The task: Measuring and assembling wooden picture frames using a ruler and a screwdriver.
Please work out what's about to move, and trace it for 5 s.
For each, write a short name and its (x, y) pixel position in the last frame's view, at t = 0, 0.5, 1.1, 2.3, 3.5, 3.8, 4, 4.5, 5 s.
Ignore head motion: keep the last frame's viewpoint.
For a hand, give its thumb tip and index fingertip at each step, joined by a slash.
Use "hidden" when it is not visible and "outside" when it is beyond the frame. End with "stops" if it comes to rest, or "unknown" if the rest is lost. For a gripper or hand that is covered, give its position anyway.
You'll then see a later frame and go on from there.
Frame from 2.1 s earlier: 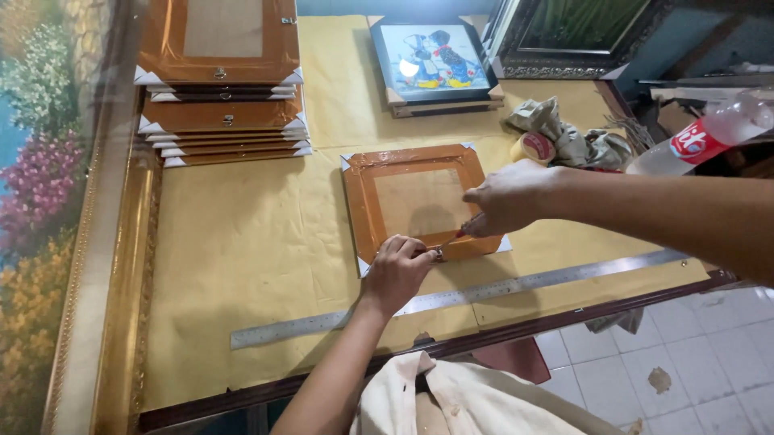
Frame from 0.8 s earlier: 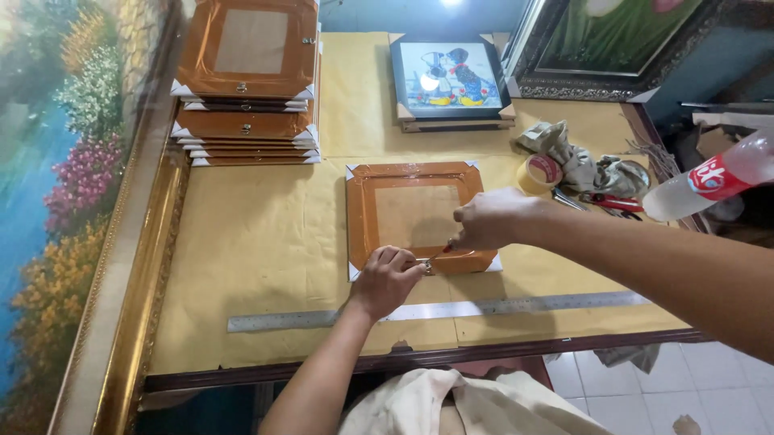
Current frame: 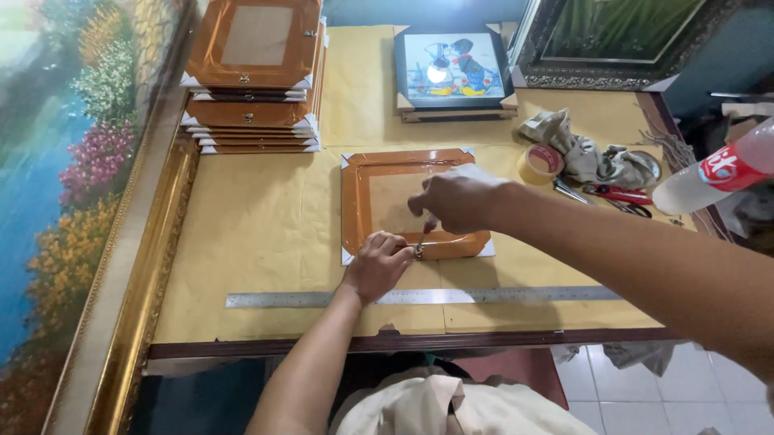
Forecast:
red-handled screwdriver: (429, 226) (428, 225) (420, 227) (397, 235) (404, 228) (405, 227) (405, 223) (402, 225) (403, 232)
left hand: (412, 259)/(412, 255) (408, 256)/(404, 256) (402, 254)/(406, 254) (394, 253)/(403, 253) (394, 253)/(400, 252) stops
right hand: (440, 219)/(423, 214) (436, 210)/(455, 223) (427, 218)/(434, 228) (410, 231)/(406, 240) (426, 222)/(415, 223) (406, 224)/(400, 225) (401, 213)/(411, 214) (402, 215)/(405, 214) (418, 236)/(405, 237)

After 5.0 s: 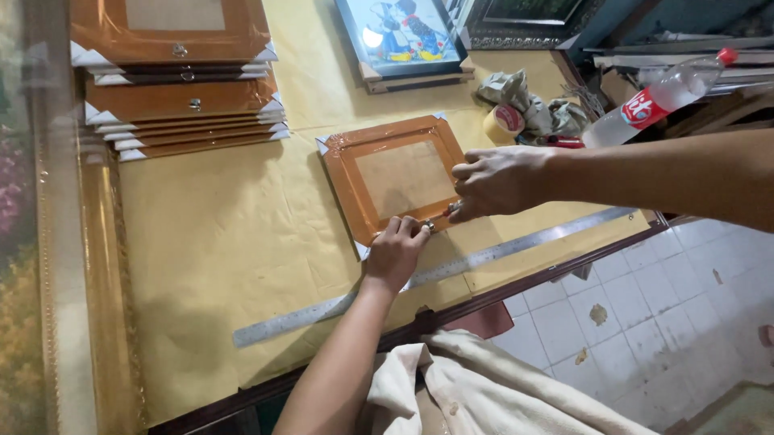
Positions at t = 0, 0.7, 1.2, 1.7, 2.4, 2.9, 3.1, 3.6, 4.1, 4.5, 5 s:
red-handled screwdriver: (450, 210) (450, 209) (456, 193) (444, 209) (450, 202) (455, 209) (458, 200) (455, 201) (459, 213) (457, 204) (454, 199)
right hand: (471, 211)/(452, 215) (479, 201)/(457, 210) (457, 186)/(464, 184) (445, 206)/(451, 202) (465, 198)/(461, 193) (458, 202)/(466, 204) (466, 186)/(474, 189) (457, 196)/(463, 190) (463, 209)/(466, 206) (476, 191)/(462, 202) (456, 191)/(446, 172)

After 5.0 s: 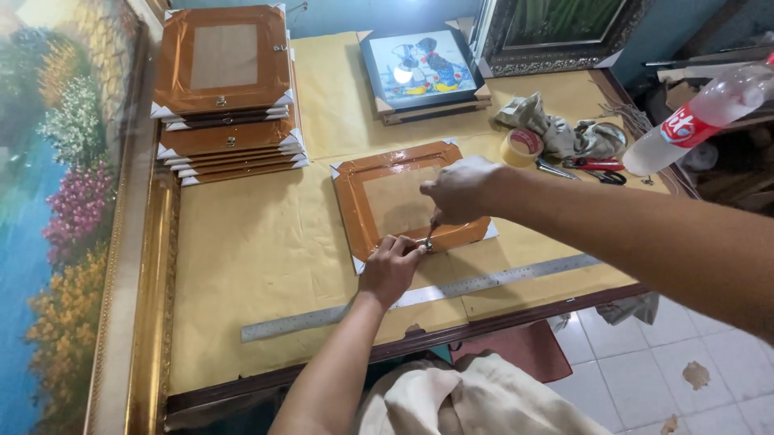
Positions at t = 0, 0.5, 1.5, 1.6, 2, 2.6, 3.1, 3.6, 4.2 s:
right hand: (434, 213)/(431, 196) (444, 207)/(461, 222) (430, 224)/(434, 229) (436, 212)/(443, 219) (447, 216)/(440, 230) (440, 214)/(434, 229) (461, 209)/(435, 205) (425, 209)/(437, 198) (444, 217)/(449, 203)

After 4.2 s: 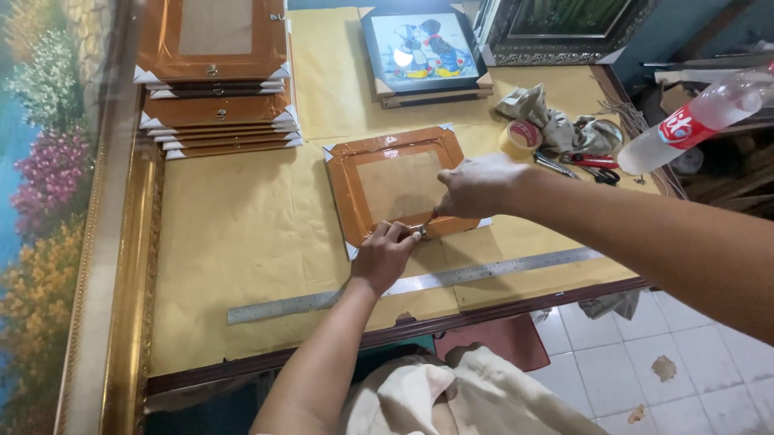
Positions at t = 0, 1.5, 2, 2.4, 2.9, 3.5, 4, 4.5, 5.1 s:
right hand: (442, 205)/(446, 191) (427, 203)/(433, 209) (446, 202)/(439, 215) (431, 204)/(442, 180) (445, 193)/(455, 200) (425, 200)/(436, 190) (434, 183)/(439, 189) (452, 192)/(441, 191) (440, 193)/(439, 202)

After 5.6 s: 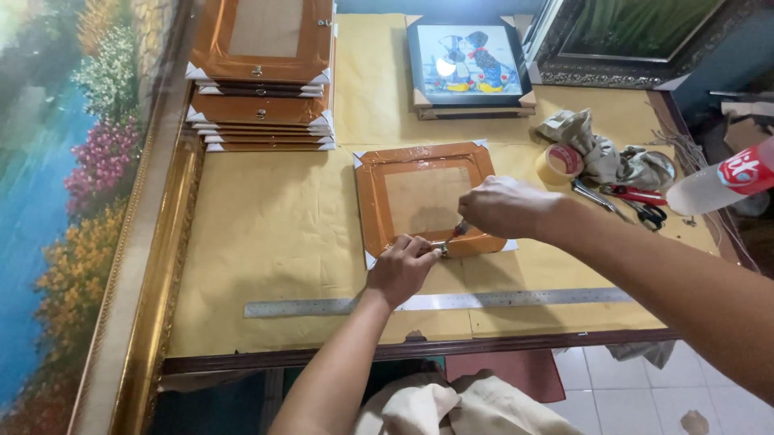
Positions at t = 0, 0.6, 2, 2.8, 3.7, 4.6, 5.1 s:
right hand: (475, 214)/(482, 221) (448, 221)/(459, 229) (496, 229)/(464, 213) (463, 227)/(465, 235) (464, 219)/(477, 200) (485, 241)/(476, 232) (476, 221)/(486, 229)

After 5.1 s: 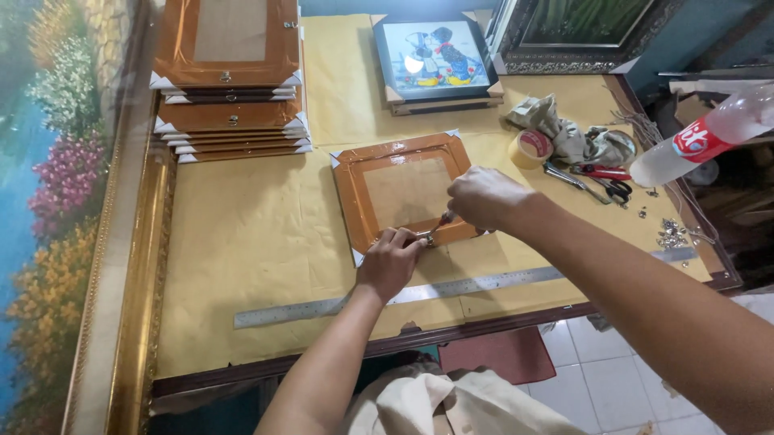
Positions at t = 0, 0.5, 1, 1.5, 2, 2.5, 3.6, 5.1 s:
right hand: (456, 207)/(466, 214) (453, 217)/(441, 222) (465, 217)/(450, 228) (481, 212)/(453, 221) (442, 205)/(434, 203) (442, 204)/(445, 205) (452, 202)/(469, 216) (457, 215)/(460, 221)

